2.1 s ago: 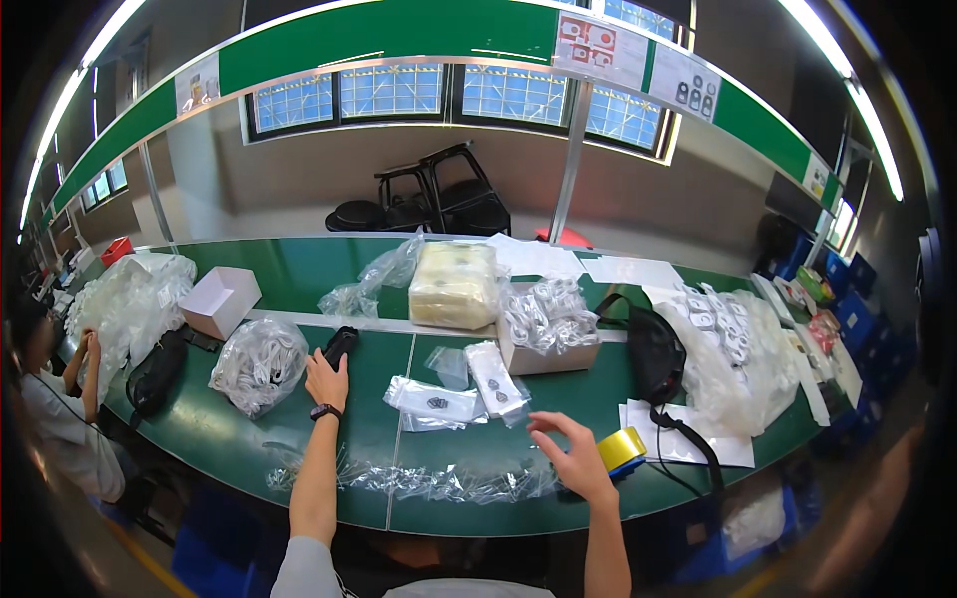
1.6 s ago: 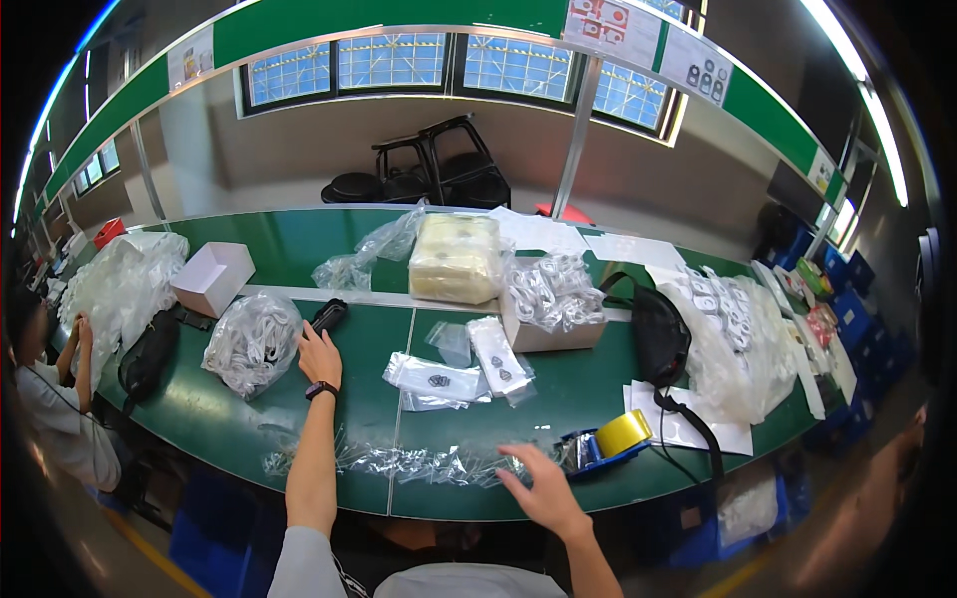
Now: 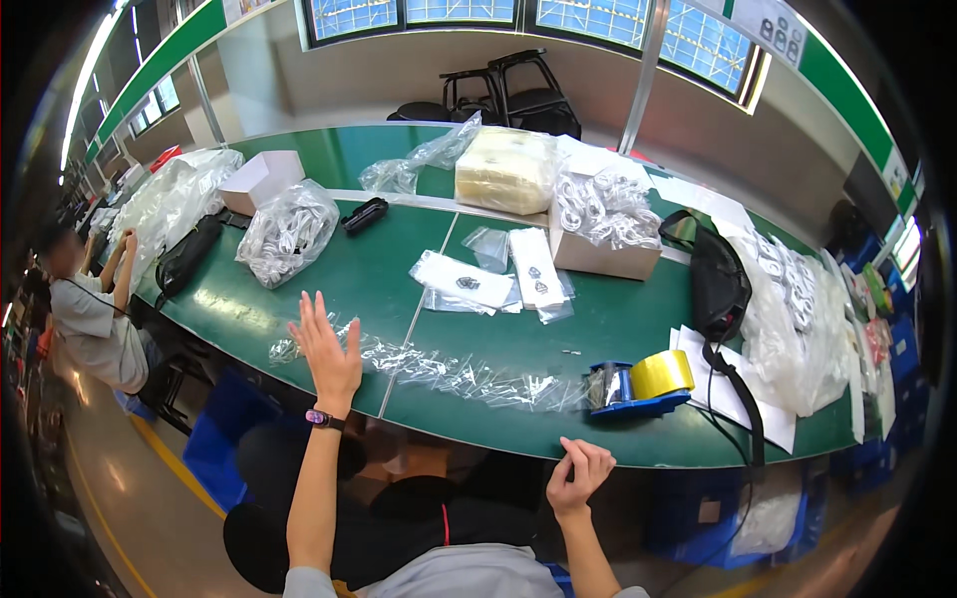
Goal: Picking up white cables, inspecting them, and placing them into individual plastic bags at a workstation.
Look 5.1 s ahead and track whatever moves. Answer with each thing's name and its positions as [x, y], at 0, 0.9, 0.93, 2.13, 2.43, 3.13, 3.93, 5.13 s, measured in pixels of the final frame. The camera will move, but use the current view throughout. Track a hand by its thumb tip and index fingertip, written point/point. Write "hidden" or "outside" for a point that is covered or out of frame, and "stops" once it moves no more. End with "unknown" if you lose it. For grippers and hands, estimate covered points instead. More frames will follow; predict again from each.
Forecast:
coiled white cable: hidden hidden hidden hidden hidden hidden [272, 230] [452, 319]
left hand: [353, 320]/[317, 293] [366, 340]/[331, 301] [367, 341]/[332, 302] [348, 294]/[337, 273] [323, 257]/[307, 229] [300, 238]/[292, 220] [286, 245]/[274, 222] [445, 326]/[461, 300]
right hand: [570, 454]/[566, 440] [564, 459]/[558, 441] [564, 460]/[558, 443] [579, 452]/[576, 442] [521, 418]/[509, 409] [456, 305]/[469, 272] [469, 311]/[473, 303] [465, 270]/[468, 273]

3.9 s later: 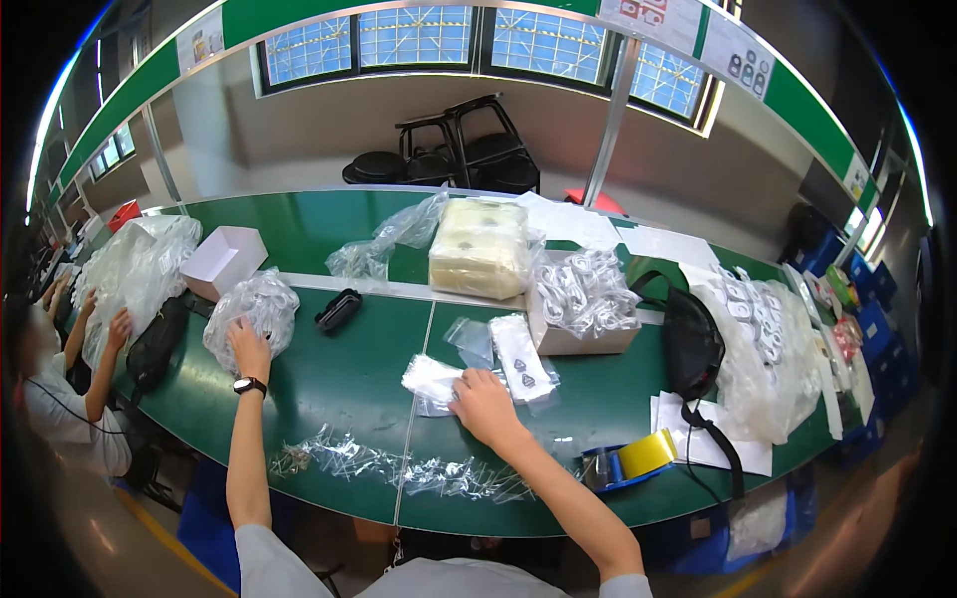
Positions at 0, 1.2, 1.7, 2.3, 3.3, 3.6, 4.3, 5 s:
coiled white cable: [242, 323] [446, 424] [438, 408] [427, 387] [414, 335] [421, 346] [418, 344] [403, 335]
small empty clear plastic bag: [443, 383] [445, 382] [473, 349] [454, 350] [440, 354] [443, 359] [437, 367] [422, 363]
left hand: [259, 338]/[244, 315] [441, 429]/[454, 403] [438, 413]/[442, 380] [433, 362]/[440, 355] [415, 331]/[412, 327] [417, 342]/[415, 336] [414, 346]/[410, 339] [392, 334]/[389, 327]
right hand: [458, 403]/[461, 395] [453, 371]/[456, 372] [486, 347]/[487, 347] [467, 378]/[471, 370] outside outside [549, 559]/[550, 557] [536, 558]/[540, 557]

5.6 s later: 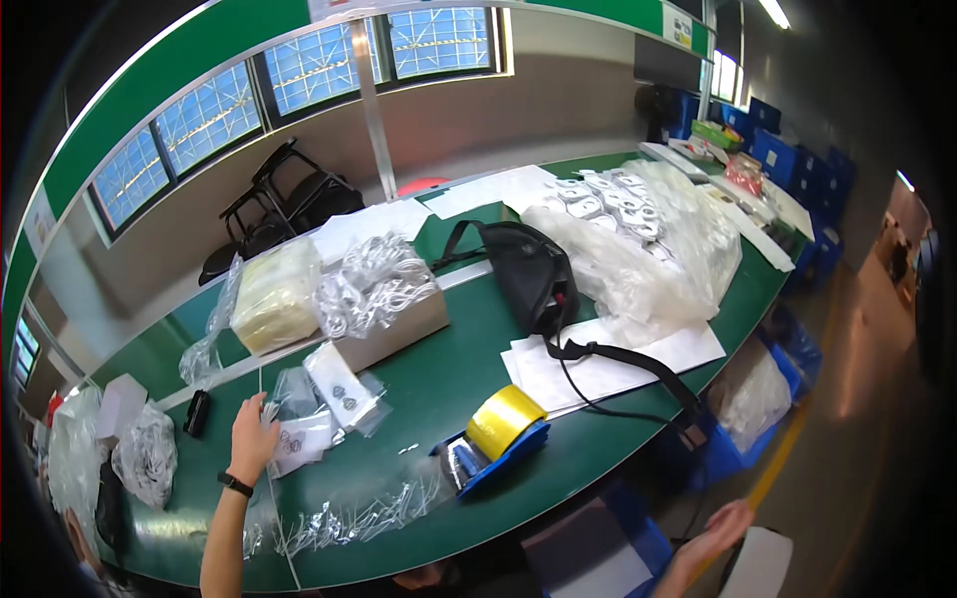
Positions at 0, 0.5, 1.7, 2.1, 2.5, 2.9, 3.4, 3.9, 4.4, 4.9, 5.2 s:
white cardboard box: [386, 311] [395, 325] [385, 276] [480, 283] [779, 448] [779, 555] outside [594, 596] [623, 573] [621, 568] [630, 565]
pile of bagged white cables: [371, 283] [384, 293] [383, 240] [486, 221] [810, 383] [803, 561] [663, 593] [609, 575] [593, 571] [589, 554] [589, 554]
left hand: [277, 425]/[266, 398] [339, 323]/[355, 335] [317, 286]/[333, 278] [367, 253]/[399, 246] [756, 424]/[735, 380] [768, 575]/[764, 530] [706, 568]/[705, 551] [473, 572]/[496, 549] [436, 565]/[452, 550] [415, 573]/[434, 556] [409, 576]/[428, 558]
right hand: [731, 515]/[733, 505] [452, 288]/[458, 279] [444, 253]/[436, 268] [598, 262]/[555, 278] [852, 499]/[834, 458] outside outside outside [595, 589]/[641, 579] [606, 586]/[632, 559] [610, 590]/[630, 559]

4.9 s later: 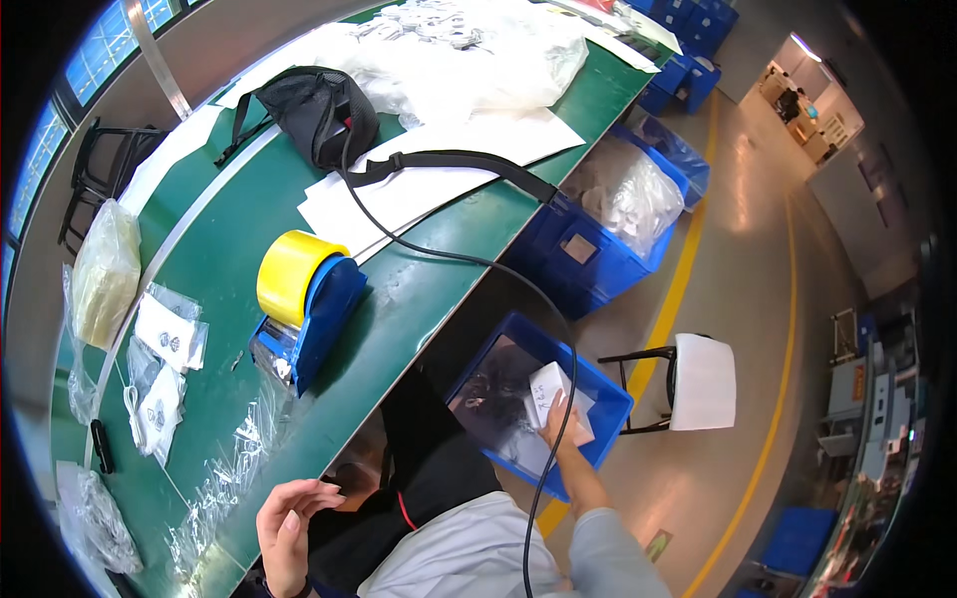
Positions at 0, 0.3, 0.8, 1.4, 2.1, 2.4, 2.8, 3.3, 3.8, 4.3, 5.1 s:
white cardboard box: [558, 404] [565, 398] [567, 404] [536, 385] [468, 372] [477, 375] [477, 374] [498, 379] [499, 384] [500, 391] [544, 404]
white paper liner: hidden [527, 445] [527, 445] hidden hidden hidden hidden [566, 405] [578, 412] [593, 410] [538, 397]
left hand: [296, 513]/[313, 480] [292, 520]/[309, 485] [299, 527]/[317, 494] [508, 401]/[485, 399] [449, 392]/[427, 384] [454, 386]/[434, 386] [451, 391]/[441, 384] [462, 403]/[456, 396] [458, 410]/[453, 399] [457, 413]/[448, 400] [494, 426]/[485, 404]
right hand: [551, 426]/[565, 391] [557, 429]/[562, 392] [575, 426]/[593, 407] [581, 428]/[561, 417] [498, 424]/[505, 417] [512, 408]/[515, 402] [500, 449]/[502, 446] [565, 429]/[566, 421] [596, 426]/[594, 429] [617, 406]/[616, 411] [503, 456]/[511, 450]

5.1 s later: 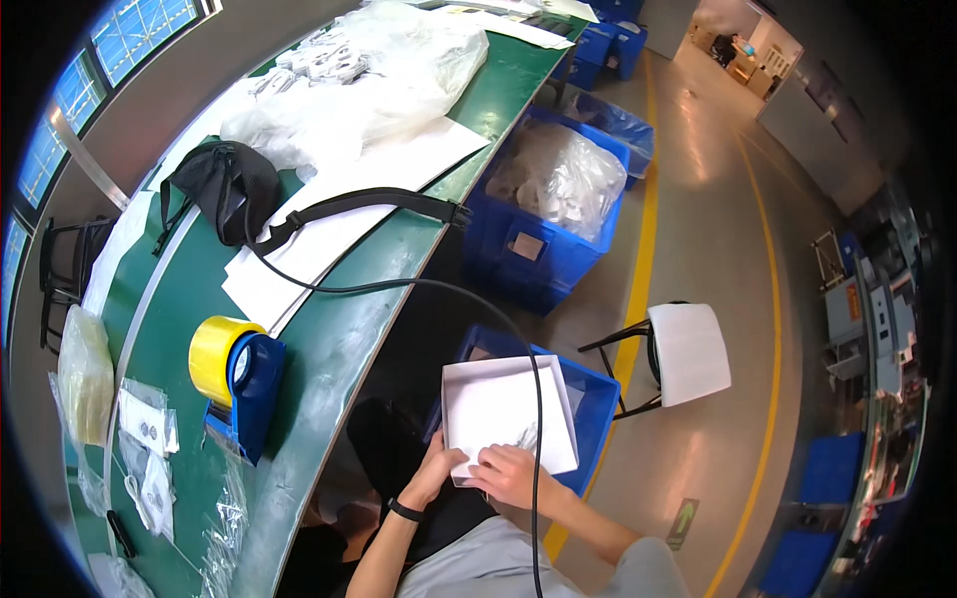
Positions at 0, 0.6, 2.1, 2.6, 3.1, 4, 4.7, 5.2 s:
white cardboard box: [508, 419] [505, 438] [424, 510] outside [112, 341] [91, 349] stops
white paper liner: [498, 414] [500, 425] [428, 517] [279, 469] [110, 349] [87, 356] stops
single bagged white cable: [525, 441] [510, 465] [504, 458] [643, 348] [424, 248] [171, 404] [163, 464] [169, 458]
left hand: [464, 449]/[455, 427] [462, 474]/[446, 430] [401, 559]/[386, 524] outside [93, 373]/[103, 367] [157, 375]/[169, 336] [135, 417]/[158, 390] [156, 428]/[167, 397]
right hand: [475, 479]/[481, 471] [497, 471]/[481, 461] [553, 417]/[560, 418] [734, 296]/[747, 252] [435, 124]/[425, 37] [113, 305]/[85, 271] [151, 393]/[140, 376] [155, 389]/[157, 378]

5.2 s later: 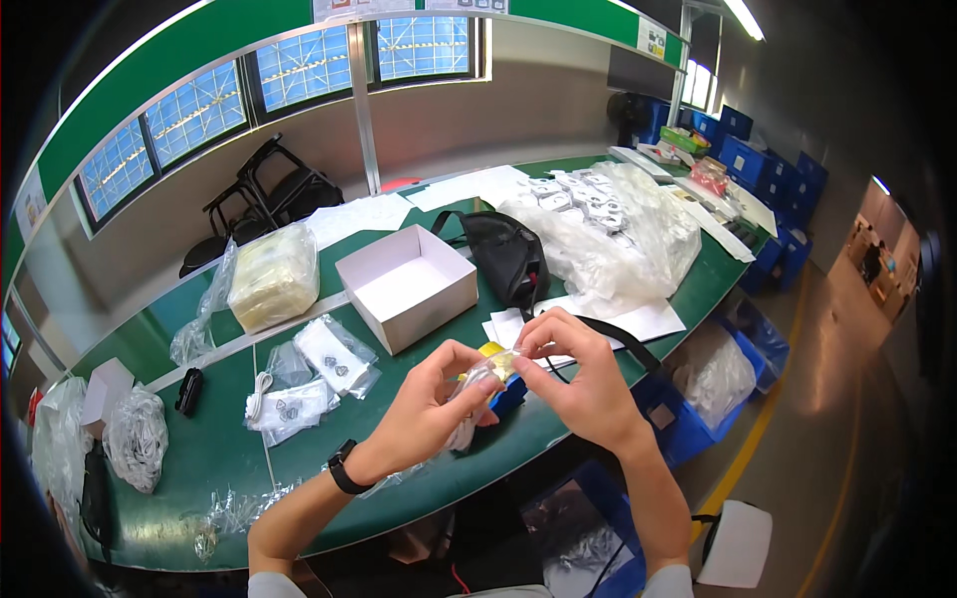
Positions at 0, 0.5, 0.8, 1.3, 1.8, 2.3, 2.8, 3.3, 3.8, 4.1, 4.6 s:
single bagged white cable: [474, 401] [482, 406] [464, 405] [474, 414] [460, 406] [475, 441] [474, 434] [472, 468] [466, 449] [482, 468] [473, 445]
left hand: [495, 379]/[492, 368] [486, 406]/[493, 405] [480, 402]/[489, 395] [473, 393]/[487, 389] [455, 378]/[462, 372] [449, 399]/[457, 388] [439, 403]/[447, 394] [414, 462]/[436, 466] [446, 456]/[439, 404] [467, 456]/[474, 448] [459, 428]/[468, 421]
right hand: [524, 360]/[529, 356] [535, 382]/[542, 374] [519, 384]/[512, 368] [507, 369]/[504, 369] [549, 343]/[548, 338] [509, 387]/[502, 377] [500, 394]/[495, 384] [508, 453]/[491, 447] [490, 437]/[495, 420] [495, 439]/[500, 423] [486, 437]/[482, 417]

